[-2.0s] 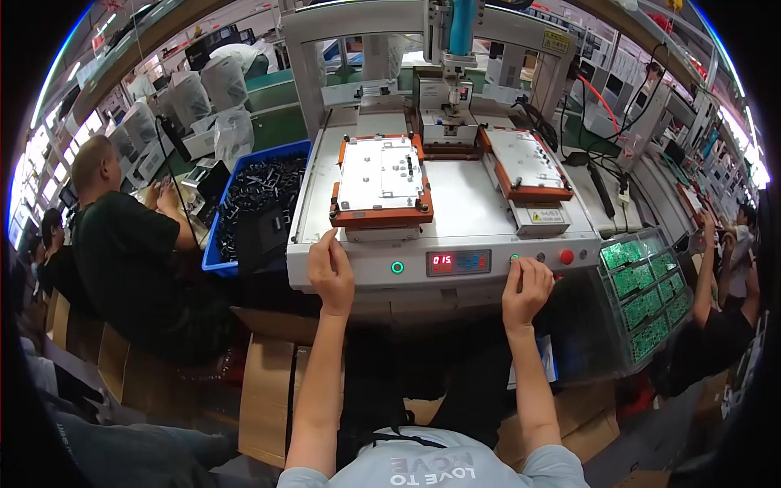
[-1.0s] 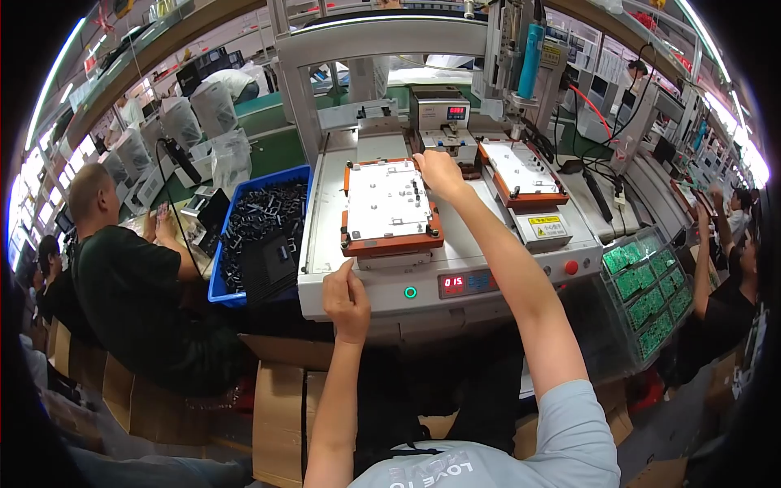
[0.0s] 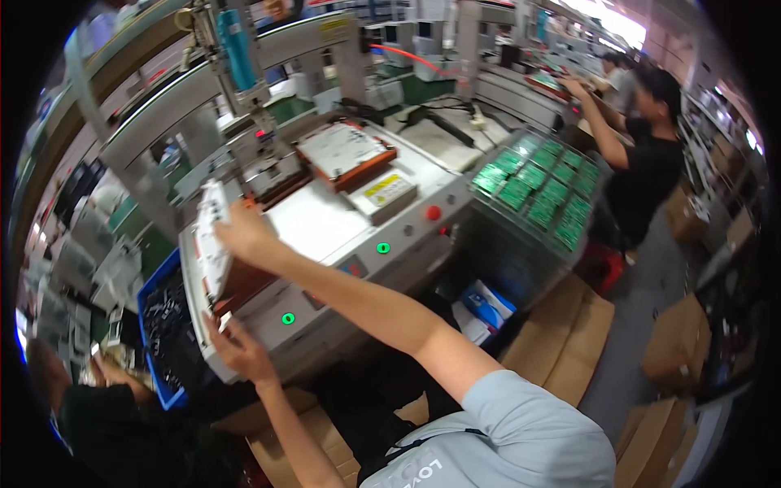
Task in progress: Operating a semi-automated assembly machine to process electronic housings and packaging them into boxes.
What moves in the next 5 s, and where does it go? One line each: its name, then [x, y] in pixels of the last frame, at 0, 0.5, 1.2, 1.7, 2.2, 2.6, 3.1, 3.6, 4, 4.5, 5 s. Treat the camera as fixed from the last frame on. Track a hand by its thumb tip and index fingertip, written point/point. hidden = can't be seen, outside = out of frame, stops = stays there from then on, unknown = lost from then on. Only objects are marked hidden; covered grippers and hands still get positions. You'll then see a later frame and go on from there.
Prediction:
white ribbed housing: [212, 238] [484, 149] [519, 145] [503, 148] hidden hidden hidden hidden hidden hidden hidden
stack of white housings: hidden hidden hidden hidden hidden hidden [338, 458] [338, 458] [338, 458] [343, 460] [359, 464]
cardboard box with flaps: [293, 439] [293, 439] [293, 439] [293, 439] [293, 439] [314, 465] [309, 463] [322, 459] stops
left hand: [230, 323]/[206, 314] [230, 328]/[209, 318] [239, 330]/[215, 318] [241, 428]/[229, 422] [345, 464]/[339, 466] [329, 464]/[322, 470] [363, 444]/[366, 445] [368, 428]/[348, 438] [379, 437]/[361, 454] [385, 457]/[365, 472] [390, 462]/[380, 478]
right hand: [220, 230]/[235, 220] [516, 154]/[503, 157] [538, 147]/[534, 148] [498, 290]/[492, 287] [481, 355]/[478, 354] [492, 363]/[489, 362] [432, 339]/[426, 336] [414, 319]/[411, 318] [421, 317]/[418, 316] [417, 317]/[414, 315] [423, 314]/[420, 312]

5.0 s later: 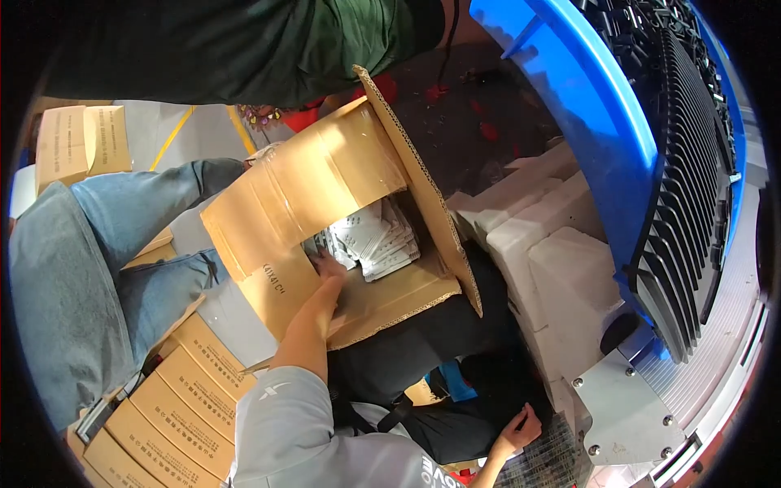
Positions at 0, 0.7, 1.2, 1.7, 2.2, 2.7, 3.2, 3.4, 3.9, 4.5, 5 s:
stack of white housings: [336, 244] [335, 237] [357, 249] [287, 324] hidden hidden hidden hidden hidden hidden hidden
white ribbed housing: hidden hidden hidden hidden hidden hidden hidden hidden [339, 317] [370, 321] [370, 315]
black ribbed housing: [681, 195] [681, 195] [681, 195] [681, 195] [681, 195] [681, 195] [681, 195] [681, 195] [681, 195] [710, 129] [648, 75]
left hand: [337, 265]/[315, 248] [332, 251]/[328, 244] [332, 272]/[331, 252] [254, 330]/[250, 279] outside unknown
right hand: [524, 413]/[528, 407] [524, 411]/[528, 406] [521, 408]/[526, 403] [523, 407]/[528, 403] [522, 406]/[527, 403] [521, 405]/[526, 403] [521, 403]/[527, 399] [518, 405]/[523, 400] [549, 438]/[587, 458] [654, 185]/[677, 181] [587, 143]/[624, 114]

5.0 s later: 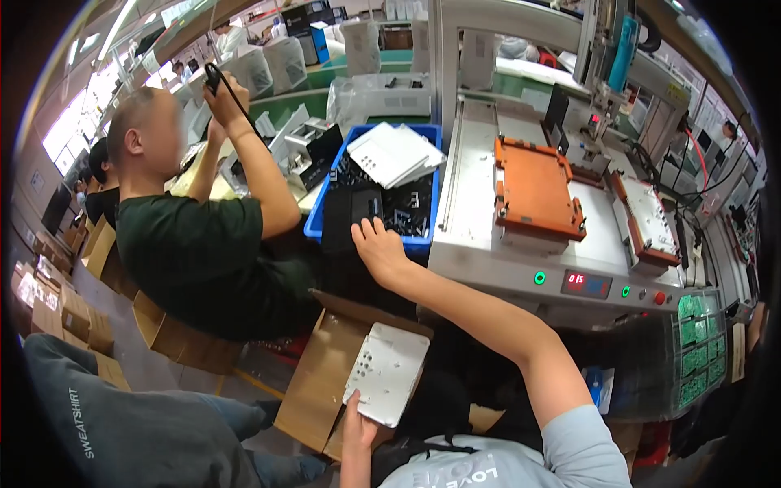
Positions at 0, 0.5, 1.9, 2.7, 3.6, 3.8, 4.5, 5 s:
white ribbed housing: [387, 373] [389, 369] [497, 327] [546, 354] [506, 377] [513, 382] [552, 383] [549, 386]
small dark plastic insert: hidden hidden [533, 361] [542, 377] [514, 383] [524, 387] hidden hidden
thin white faceplate: hidden hidden hidden hidden [573, 384] [571, 384] [558, 395] [555, 392]
left hand: [357, 391]/[365, 379] [363, 392]/[363, 375] [473, 379]/[482, 388] [504, 403]/[520, 392] [488, 384]/[477, 356] [495, 389]/[483, 361] [529, 390]/[516, 364] [530, 391]/[517, 369]
right hand: [365, 245]/[362, 230] [413, 207]/[407, 199] [551, 357]/[545, 338] [549, 388]/[551, 378] [561, 398]/[572, 397] [559, 403]/[567, 402] [559, 382]/[564, 364] [553, 375]/[563, 366]

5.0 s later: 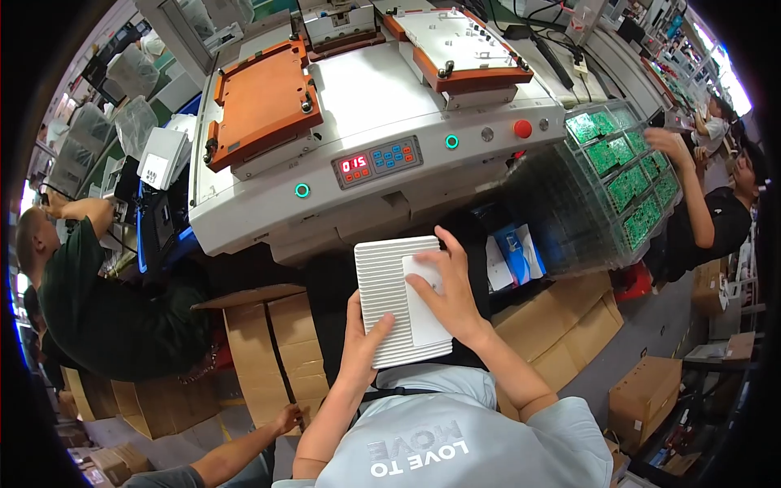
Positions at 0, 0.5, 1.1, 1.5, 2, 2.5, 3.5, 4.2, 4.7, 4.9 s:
white ribbed housing: [403, 301] [353, 277] [262, 82] [261, 91] [261, 92] [261, 93] [255, 79] stops
left hand: [389, 313]/[372, 288] [282, 247]/[345, 232] [294, 99]/[264, 94] [326, 121]/[276, 95] [323, 146]/[290, 89] [325, 144]/[291, 87] [298, 145]/[275, 93] [233, 219]/[216, 198] [238, 222]/[222, 199] [240, 223]/[225, 200]
right hand: [415, 281]/[421, 265] [445, 272]/[435, 255] [299, 56]/[308, 66] [310, 61]/[329, 68] [308, 39]/[302, 40] [301, 39]/[302, 37] [340, 117]/[340, 91] [525, 73]/[521, 66] [518, 62]/[518, 62] [514, 56]/[515, 56]

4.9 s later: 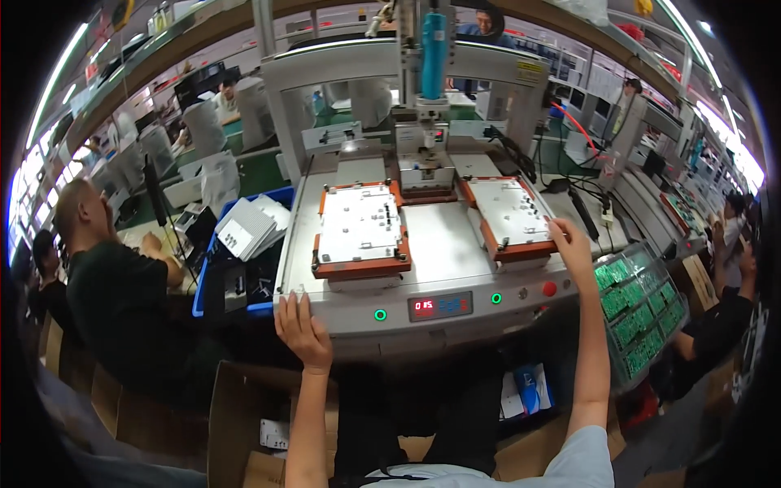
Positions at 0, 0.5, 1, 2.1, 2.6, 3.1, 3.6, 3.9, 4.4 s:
white ribbed housing: [510, 211] [510, 211] [510, 211] [510, 211] [506, 209] [639, 226] [643, 266] [629, 264] [633, 274]
cardboard box with flaps: [269, 427] [269, 427] [269, 427] [269, 427] [269, 427] [269, 427] [269, 427] [273, 433] [251, 429]
left hand: [312, 319]/[303, 296] [382, 343]/[384, 326] [382, 336]/[376, 320] [329, 328]/[319, 303] [322, 326]/[312, 301] [336, 321]/[327, 307] [324, 356]/[320, 338] [296, 435]/[301, 439] [264, 381]/[264, 374]
right hand: [552, 224]/[553, 222] [467, 278]/[467, 269] [539, 180]/[538, 180] [553, 226]/[550, 234] [518, 202]/[530, 208] [642, 226]/[639, 228] [654, 248]/[653, 246] [637, 273]/[635, 263] [483, 393]/[480, 390]

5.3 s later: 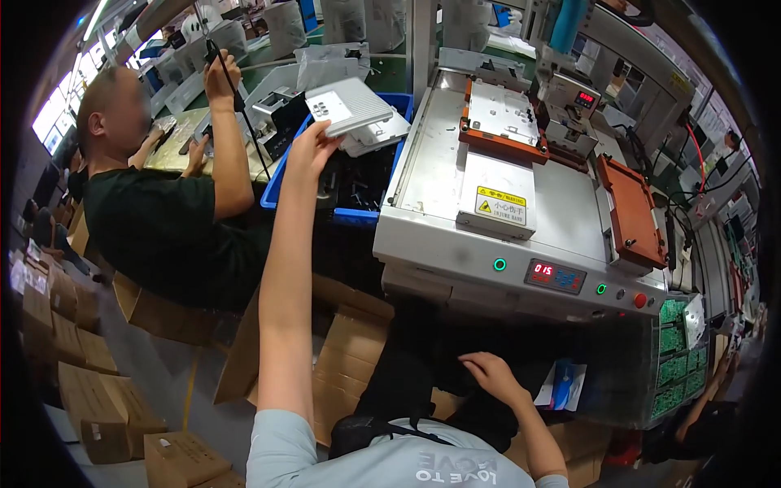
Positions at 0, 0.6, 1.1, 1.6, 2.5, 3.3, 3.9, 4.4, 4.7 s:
white ribbed housing: [349, 106] [344, 376] [341, 359] [377, 367] [419, 389] [409, 360] [459, 377] stops
small dark plastic insert: hidden hidden hidden [388, 301] [430, 362] [432, 340] [480, 373] stops
left hand: [325, 122]/[329, 119] [295, 361]/[298, 361] [293, 350]/[304, 344] [324, 329]/[345, 333] [398, 354]/[406, 355] [390, 366]/[384, 340] [439, 374]/[439, 358] [443, 372]/[442, 357] [446, 372]/[447, 357]
right hand: [469, 365]/[464, 359] [365, 184]/[361, 181] [364, 169]/[365, 169] [404, 310]/[393, 295] [443, 367]/[442, 346] [442, 355]/[442, 341] [526, 381]/[540, 380] [523, 378]/[541, 377] [535, 375]/[557, 376]

